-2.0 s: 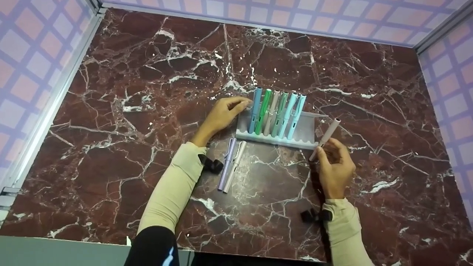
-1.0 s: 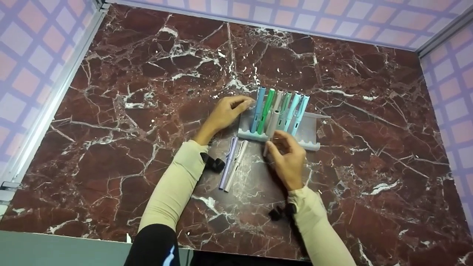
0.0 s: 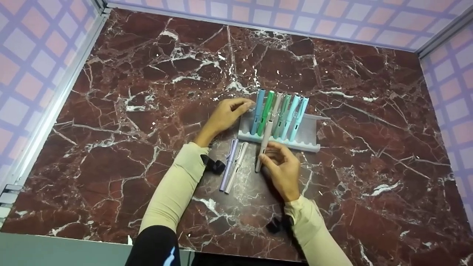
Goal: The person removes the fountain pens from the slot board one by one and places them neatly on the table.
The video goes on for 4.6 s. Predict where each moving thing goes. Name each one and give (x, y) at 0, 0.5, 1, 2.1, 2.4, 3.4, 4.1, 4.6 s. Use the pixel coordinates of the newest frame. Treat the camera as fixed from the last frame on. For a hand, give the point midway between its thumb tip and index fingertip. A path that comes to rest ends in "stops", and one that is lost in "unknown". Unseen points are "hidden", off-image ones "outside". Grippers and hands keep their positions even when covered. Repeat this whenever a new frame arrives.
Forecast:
beige fountain pen: (264, 146) (255, 167) (253, 169) (246, 170) (240, 168) stops
right hand: (261, 147) (253, 169) (251, 169) (247, 167) (244, 165) (298, 129) (292, 126) (293, 126)

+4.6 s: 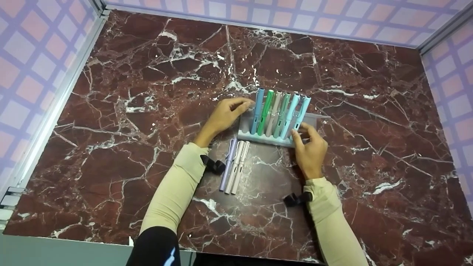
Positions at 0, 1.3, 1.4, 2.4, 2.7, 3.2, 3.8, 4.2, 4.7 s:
light blue fountain pen: (300, 118) (341, 124) (340, 125) (339, 134) (340, 139) (336, 140) (310, 139) (277, 136) (269, 134)
right hand: (293, 124) (330, 126) (330, 126) (330, 137) (330, 142) (326, 142) (301, 141) (271, 139) (264, 137)

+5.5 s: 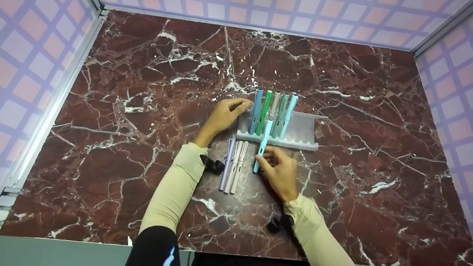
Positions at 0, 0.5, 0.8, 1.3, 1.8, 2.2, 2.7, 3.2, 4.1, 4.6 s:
light blue fountain pen: (262, 147) (257, 164) (255, 165) (252, 168) (247, 168) stops
right hand: (256, 150) (250, 169) (249, 171) (248, 172) (248, 169) (249, 166) (253, 158) (279, 133) (280, 124) (280, 125)

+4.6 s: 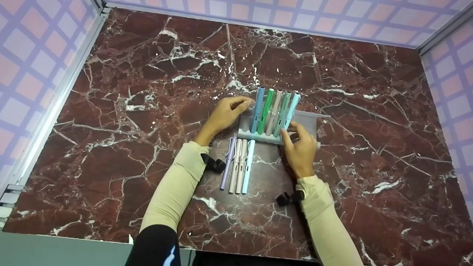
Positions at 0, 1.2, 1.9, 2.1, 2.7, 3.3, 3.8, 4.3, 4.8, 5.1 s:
light blue fountain pen: (290, 115) (302, 116) (336, 122) (337, 122) (340, 127) (339, 138) (333, 137) (289, 136) (270, 133) (270, 136)
right hand: (282, 124) (294, 122) (327, 126) (326, 126) (328, 132) (328, 142) (322, 141) (281, 140) (264, 138) (264, 140)

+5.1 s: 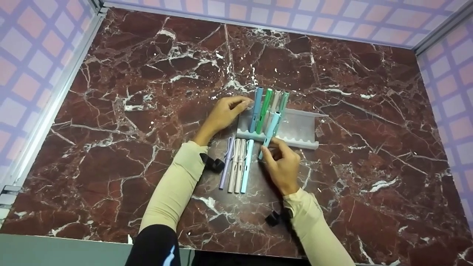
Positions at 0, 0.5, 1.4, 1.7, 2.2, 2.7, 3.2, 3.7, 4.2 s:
light blue fountain pen: (269, 136) (260, 157) (258, 163) (258, 165) (253, 166) stops
right hand: (262, 140) (254, 162) (251, 169) (251, 170) (253, 167) (255, 163) (261, 144) (274, 123) (271, 127)

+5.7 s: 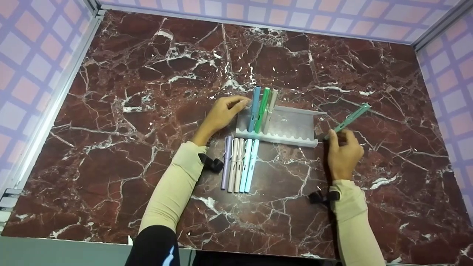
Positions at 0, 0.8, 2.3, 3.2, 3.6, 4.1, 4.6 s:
sage green fountain pen: (347, 121) (342, 143) (276, 127) (269, 161) (268, 163) (263, 164) (259, 166)
right hand: (331, 128) (325, 149) (265, 138) (258, 172) (256, 174) stops

